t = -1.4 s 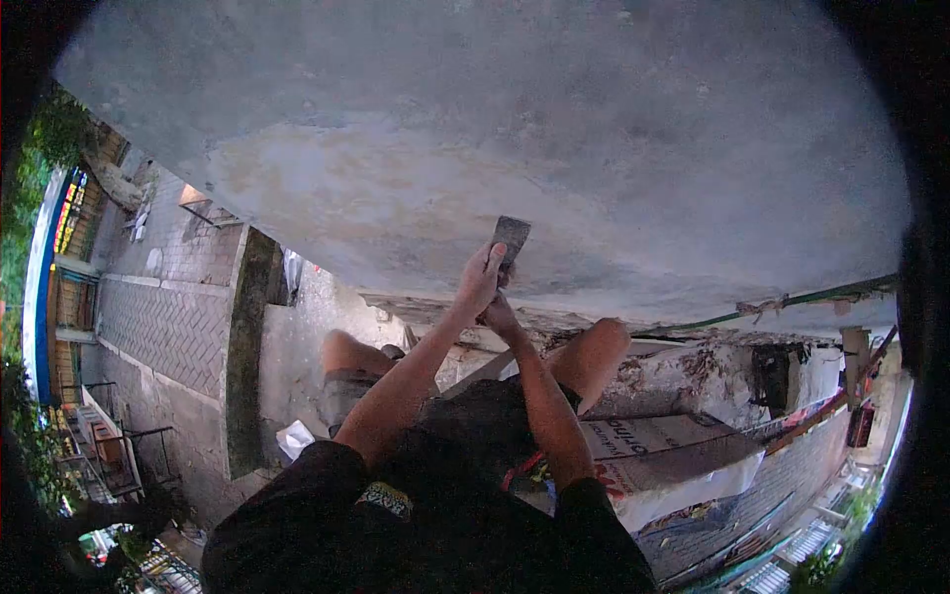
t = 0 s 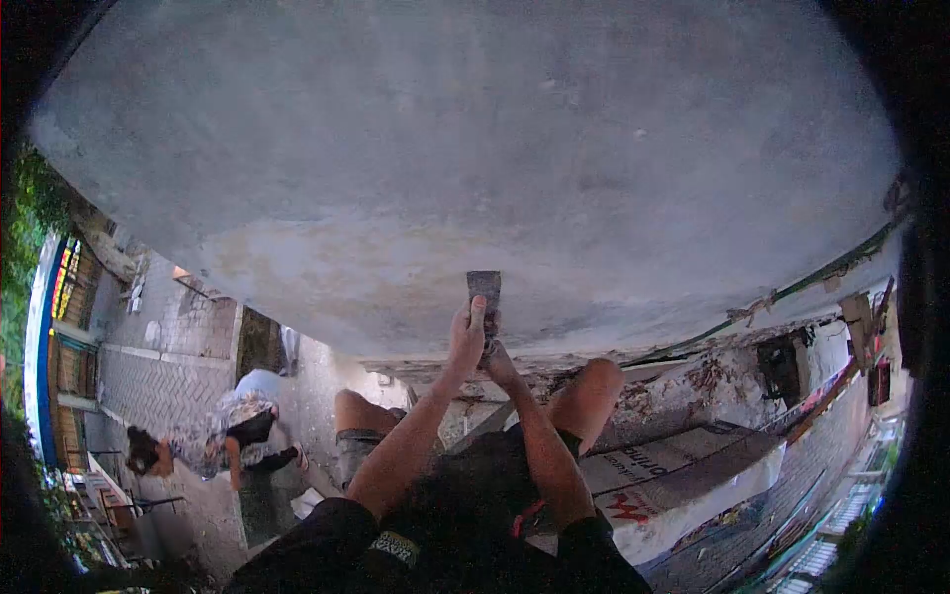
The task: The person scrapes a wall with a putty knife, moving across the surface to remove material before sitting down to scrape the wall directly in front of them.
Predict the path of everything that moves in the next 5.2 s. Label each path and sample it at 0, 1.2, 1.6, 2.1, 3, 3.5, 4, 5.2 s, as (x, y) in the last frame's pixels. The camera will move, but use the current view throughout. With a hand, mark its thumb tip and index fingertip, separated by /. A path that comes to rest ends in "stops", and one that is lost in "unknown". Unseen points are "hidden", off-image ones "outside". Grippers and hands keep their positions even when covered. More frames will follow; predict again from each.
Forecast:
metal putty knife with dark handle: (485, 307) (480, 310) (461, 309) (440, 304) (450, 298) (462, 296) (476, 281) (471, 286)
left hand: (479, 299)/(490, 311) (476, 300)/(485, 316) (451, 301)/(465, 323) (432, 294)/(447, 310) (441, 281)/(455, 298) (456, 281)/(469, 297) (467, 269)/(482, 286) (467, 273)/(482, 292)
right hand: (466, 355)/(467, 342) (463, 352)/(466, 341) (441, 362)/(445, 359) (428, 347)/(434, 349) (433, 354)/(438, 339) (439, 361)/(440, 352) (447, 344)/(449, 339) (443, 361)/(444, 356)

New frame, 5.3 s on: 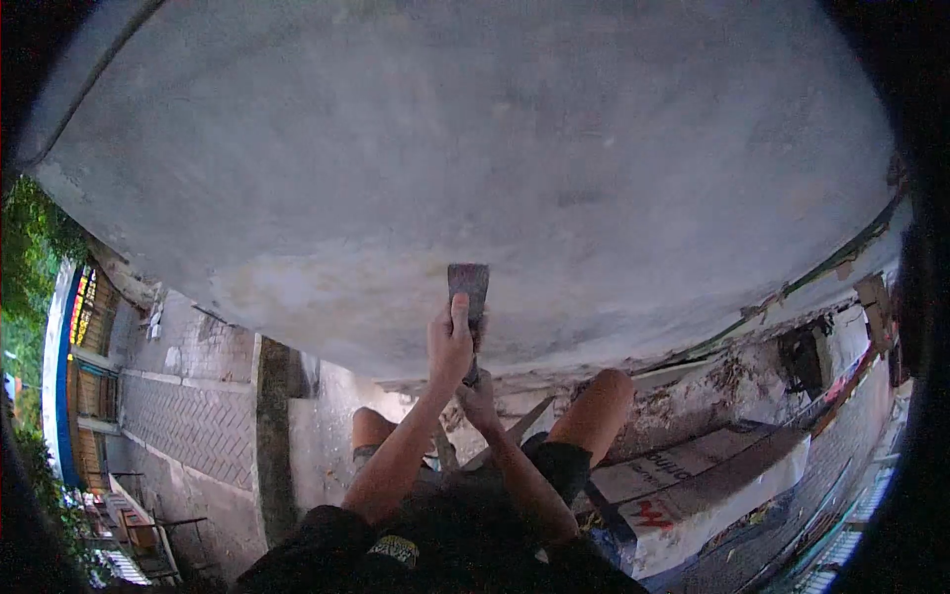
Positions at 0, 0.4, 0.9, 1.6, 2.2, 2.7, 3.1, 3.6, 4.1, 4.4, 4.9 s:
metal putty knife with dark handle: (469, 313) (475, 295) (435, 316) (429, 311) (420, 314) (423, 315) (431, 314) (445, 307) (471, 295) (466, 292) (439, 300)
left hand: (463, 290)/(479, 309) (466, 282)/(480, 308) (416, 294)/(441, 311) (414, 291)/(432, 310) (409, 294)/(429, 313) (409, 290)/(431, 309) (410, 292)/(442, 309) (420, 293)/(454, 300) (434, 289)/(460, 292) (428, 290)/(449, 298) (419, 287)/(450, 302)
right hand: (449, 377)/(451, 366) (450, 366)/(452, 361) (425, 380)/(433, 359) (453, 342)/(434, 344) (439, 350)/(422, 353) (448, 348)/(433, 350) (458, 349)/(444, 354) (477, 341)/(475, 362) (499, 325)/(529, 332) (492, 320)/(530, 321) (472, 329)/(466, 349)

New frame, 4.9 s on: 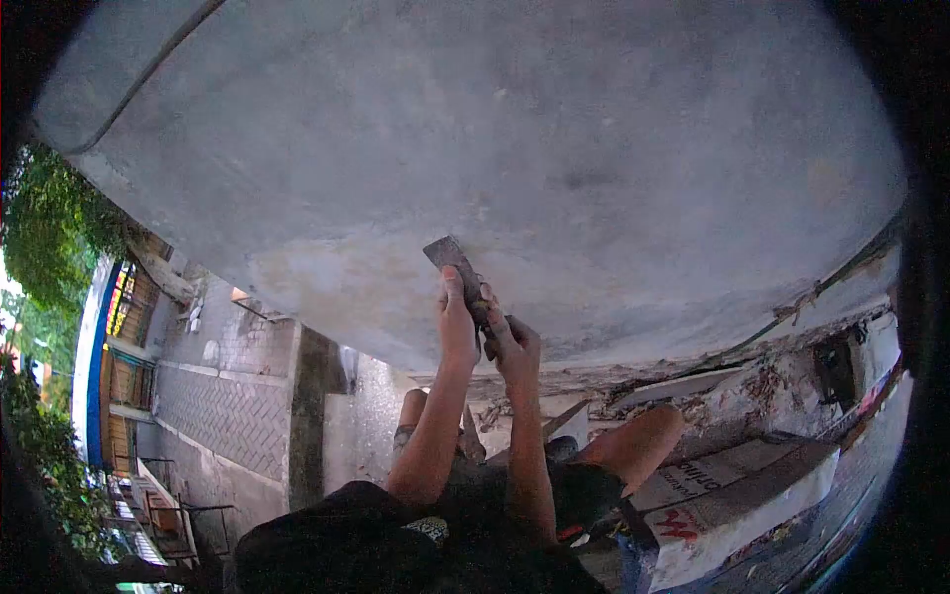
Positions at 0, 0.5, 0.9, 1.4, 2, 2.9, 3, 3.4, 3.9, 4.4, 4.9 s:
metal putty knife with dark handle: (465, 285) (456, 285) (414, 296) (374, 301) (368, 299) (609, 304) (608, 288) (555, 281) (624, 298) (617, 277) (629, 315)
left hand: (444, 271)/(474, 287) (437, 273)/(466, 287) (404, 294)/(424, 296) (360, 292)/(378, 302) (356, 288)/(372, 301) (491, 397)/(500, 398) (500, 428)/(504, 426) (502, 453)/(503, 446) (502, 457)/(507, 448) (508, 465)/(515, 453) (510, 458)/(517, 443)
right hand: (496, 313)/(490, 334) (486, 321)/(476, 333) (437, 341)/(439, 340) (397, 348)/(398, 346) (385, 345)/(383, 343) (585, 342)/(581, 345) (579, 325)/(576, 328) (545, 319)/(543, 328) (601, 320)/(590, 325) (590, 306)/(602, 304) (625, 332)/(644, 332)

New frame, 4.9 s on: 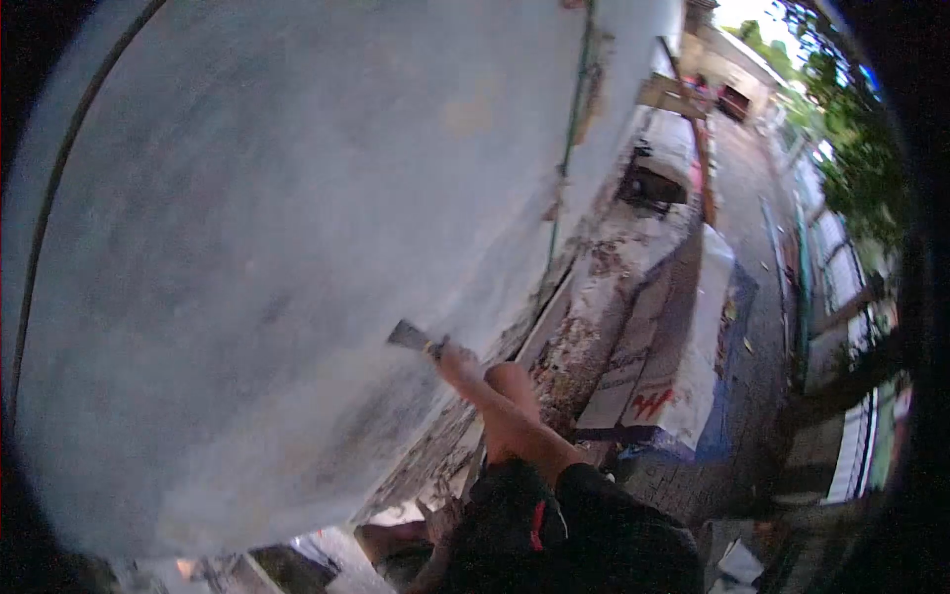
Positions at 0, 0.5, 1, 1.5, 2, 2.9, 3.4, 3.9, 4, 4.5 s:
metal putty knife with dark handle: (422, 343) (447, 346) (437, 342) (430, 331) (468, 172) (460, 161) (363, 334) (321, 377) (327, 382) (328, 399)
left hand: (459, 508)/(452, 494) (460, 503)/(448, 494) (464, 501)/(454, 500) (463, 501)/(458, 504) (459, 503)/(454, 511) (461, 497)/(454, 492) (388, 443)/(392, 431) (308, 378)/(311, 385) (315, 382)/(314, 390) (312, 401)/(316, 405)
right hand: (430, 357)/(445, 342) (454, 355)/(466, 351) (449, 353)/(456, 349) (424, 350)/(433, 359) (469, 196)/(475, 189) (476, 180)/(472, 172) (381, 363)/(391, 329) (357, 404)/(361, 407) (359, 408)/(365, 410) (369, 425)/(379, 417)

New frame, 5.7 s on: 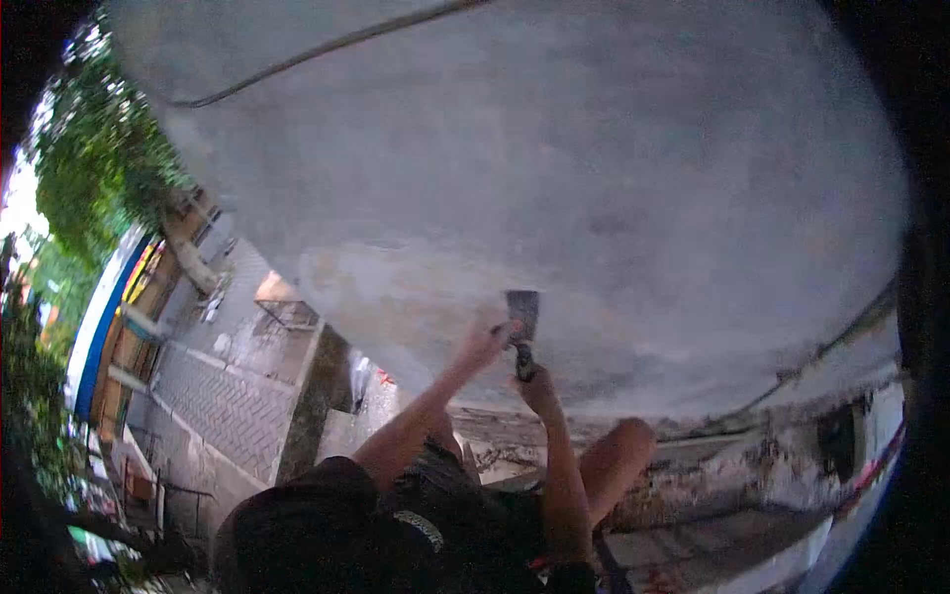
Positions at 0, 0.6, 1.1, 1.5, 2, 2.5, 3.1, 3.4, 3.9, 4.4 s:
metal putty knife with dark handle: (522, 330) (527, 333) (527, 341) (520, 396) (529, 348) (526, 326) (514, 324) stops
left hand: (510, 324)/(508, 327) (521, 327)/(520, 328) (518, 334)/(521, 339) (510, 388)/(511, 389) (513, 332)/(518, 333) (514, 318)/(515, 322) (503, 320)/(501, 321) (502, 319)/(498, 319) (504, 319)/(500, 326) (506, 320)/(504, 328)
right hand: (507, 378)/(518, 375) (507, 379)/(517, 384) (508, 393)/(518, 396) (496, 429)/(506, 422) (507, 393)/(519, 397) (509, 361)/(513, 371) (495, 360)/(502, 366) (495, 359)/(501, 368) (513, 353)/(506, 371) (522, 350)/(506, 367)

